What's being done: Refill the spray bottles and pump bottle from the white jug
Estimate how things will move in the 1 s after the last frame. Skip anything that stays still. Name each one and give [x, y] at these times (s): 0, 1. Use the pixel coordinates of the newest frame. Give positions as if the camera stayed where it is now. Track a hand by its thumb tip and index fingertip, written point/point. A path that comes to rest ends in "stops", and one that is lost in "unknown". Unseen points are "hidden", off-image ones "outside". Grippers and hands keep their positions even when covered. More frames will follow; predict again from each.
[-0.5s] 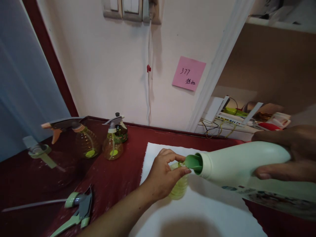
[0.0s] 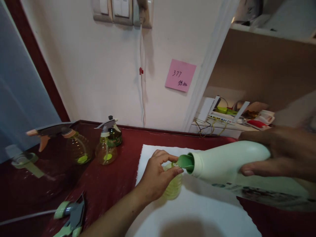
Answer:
white detergent jug: [239, 171] [257, 166]
yellow ribbed spray bottle: [172, 183] [178, 181]
left hand: [183, 168]/[182, 163] [182, 161]/[177, 158]
right hand: [236, 169]/[246, 159] [293, 160]/[280, 161]

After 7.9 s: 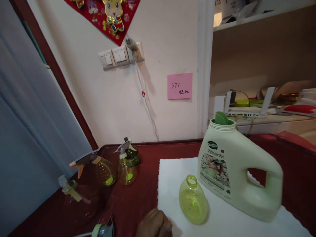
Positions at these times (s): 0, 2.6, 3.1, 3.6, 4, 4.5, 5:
gray and pale green spray head: [105, 230] [122, 126] [153, 139] [161, 158] [167, 171] [166, 175] [169, 174]

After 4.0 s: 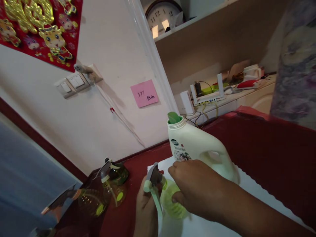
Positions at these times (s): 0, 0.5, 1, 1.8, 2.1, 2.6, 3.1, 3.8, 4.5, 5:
gray and pale green spray head: [153, 179] [153, 183] [155, 181] [155, 184] [159, 185] [158, 181] [157, 185] stops
left hand: [160, 183]/[159, 175] [162, 188]/[160, 175] [163, 184]/[161, 171] [162, 185]/[161, 173] [165, 188]/[163, 176] [162, 184]/[164, 174] [163, 183]/[165, 179] [167, 190]/[156, 178] [166, 187]/[160, 178] [165, 186]/[161, 181]
right hand: [176, 195]/[177, 186] [170, 199]/[170, 188] [170, 200]/[171, 189] [169, 199]/[173, 192] [175, 188]/[178, 184] [172, 172]/[168, 168] [163, 181]/[146, 172] [165, 180]/[150, 178] stops

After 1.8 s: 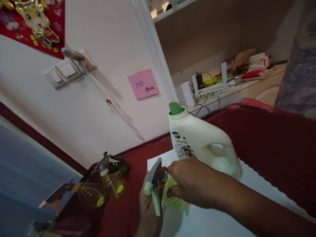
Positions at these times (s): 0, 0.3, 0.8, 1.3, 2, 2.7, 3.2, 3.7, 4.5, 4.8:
gray and pale green spray head: [155, 176] [157, 178] [157, 175] [155, 178] [154, 178] [153, 179] [153, 178] [153, 177] [153, 173] [161, 169]
left hand: [162, 179]/[161, 167] [165, 182]/[163, 170] [162, 178]/[164, 168] [163, 177]/[164, 173] [167, 183]/[156, 171] [166, 180]/[160, 171] [165, 180]/[161, 174] [165, 179]/[162, 173] [162, 182]/[161, 176] [160, 176]/[164, 169]
right hand: [169, 193]/[173, 185] [175, 182]/[178, 178] [172, 166]/[168, 162] [163, 175]/[145, 166] [165, 174]/[150, 172] [164, 175]/[152, 173] [165, 175]/[152, 173] [165, 173]/[151, 172] [164, 173]/[152, 156] [173, 184]/[166, 147]

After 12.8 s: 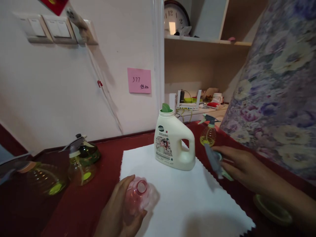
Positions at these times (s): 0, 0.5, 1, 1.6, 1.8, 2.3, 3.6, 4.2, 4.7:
white detergent jug: [173, 140] [173, 140] [173, 140] [172, 143] [171, 145] [170, 146] [178, 150] [176, 148] [172, 147]
pink spray bottle: [137, 197] [134, 194] [128, 174] [139, 167] [138, 168] [137, 172] [136, 176] stops
dark gray and green spray head: [215, 163] [203, 193] [196, 185] stops
left hand: [140, 204]/[133, 178] [140, 200]/[132, 176] [133, 175]/[123, 159] [143, 172]/[134, 156] [142, 176]/[133, 157] [137, 169]/[128, 152] [141, 161]/[141, 153] [142, 160]/[142, 151] [143, 161]/[142, 154]
right hand: [215, 160]/[207, 154] [211, 190]/[206, 188] [206, 173]/[210, 175] [185, 141]/[184, 135] [181, 138]/[183, 140] [176, 134]/[181, 134] [178, 149]/[181, 140] [176, 148]/[181, 137] [174, 147]/[180, 136]

